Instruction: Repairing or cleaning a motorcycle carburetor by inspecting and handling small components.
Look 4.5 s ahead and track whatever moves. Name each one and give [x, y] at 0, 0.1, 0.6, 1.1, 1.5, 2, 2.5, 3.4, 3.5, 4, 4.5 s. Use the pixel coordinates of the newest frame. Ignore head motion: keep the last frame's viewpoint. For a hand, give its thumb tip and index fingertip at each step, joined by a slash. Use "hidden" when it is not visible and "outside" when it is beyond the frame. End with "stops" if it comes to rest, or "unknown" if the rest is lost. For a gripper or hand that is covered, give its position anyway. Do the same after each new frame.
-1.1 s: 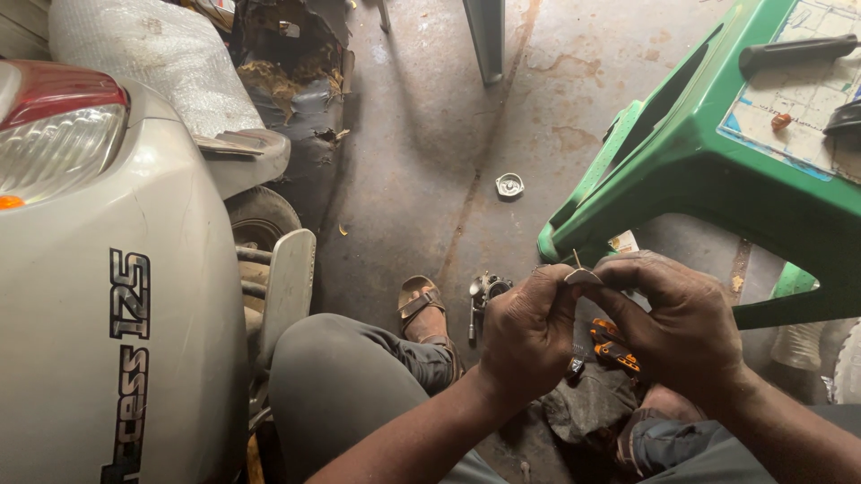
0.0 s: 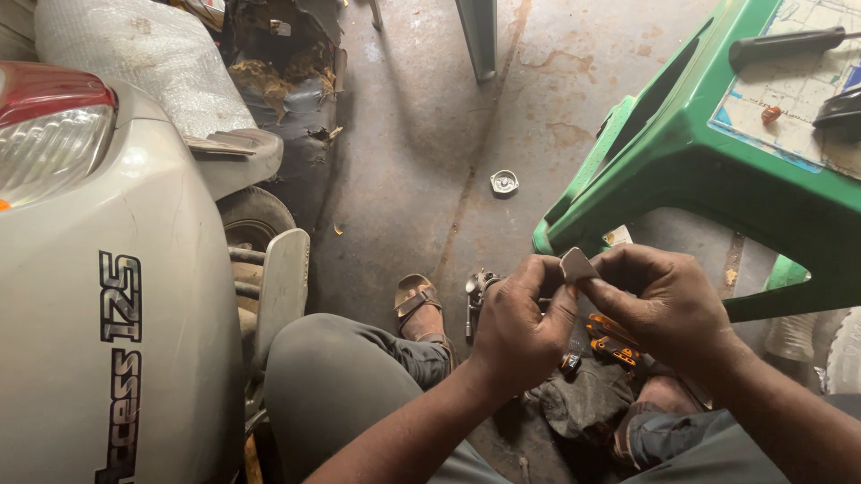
small piece of sandpaper: [577, 265] [575, 265] [583, 270] [611, 279] [588, 279] [596, 282] [597, 319] [608, 329] [607, 328] [605, 312] [614, 313]
thin carburetor needle: [558, 307] [556, 304] hidden hidden hidden hidden hidden hidden hidden [608, 300] [610, 295]
left hand: [572, 280]/[570, 275] [572, 281]/[569, 276] [576, 284]/[574, 279] [590, 295]/[597, 270] [583, 289]/[586, 275] [598, 297]/[597, 288] [612, 334]/[605, 315] [604, 327]/[609, 321] [602, 326]/[608, 321] [603, 314]/[604, 307] [612, 312]/[598, 313]
right hand: [586, 287]/[579, 280] [588, 287]/[580, 280] [603, 287]/[585, 281] [615, 294]/[608, 275] [604, 293]/[597, 281] [614, 302]/[609, 293] [619, 325]/[621, 312] [610, 337]/[614, 322] [612, 335]/[616, 321] [615, 325]/[615, 311] [613, 323]/[617, 309]

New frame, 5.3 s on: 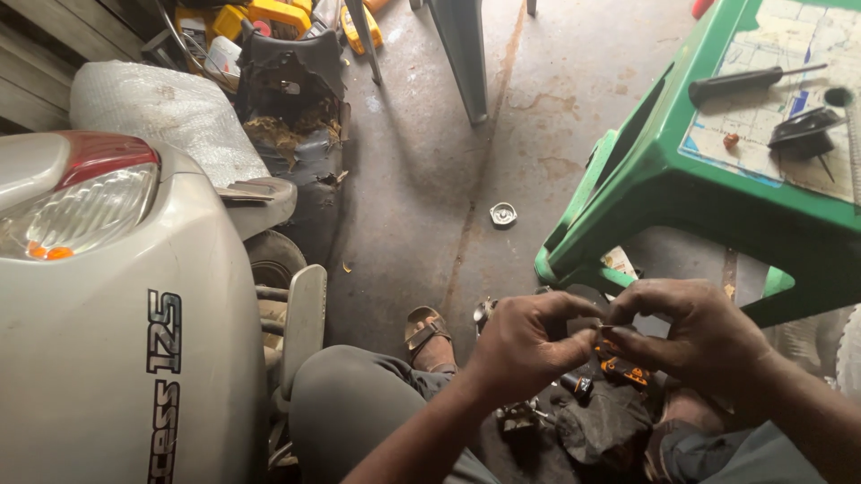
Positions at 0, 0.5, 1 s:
small piece of sandpaper: [609, 329] [588, 308] [617, 357]
left hand: [590, 330]/[596, 314] [576, 298]/[581, 297] [523, 322]/[520, 319]
right hand: [611, 336]/[607, 320] [603, 330]/[601, 305] [621, 356]/[625, 347]

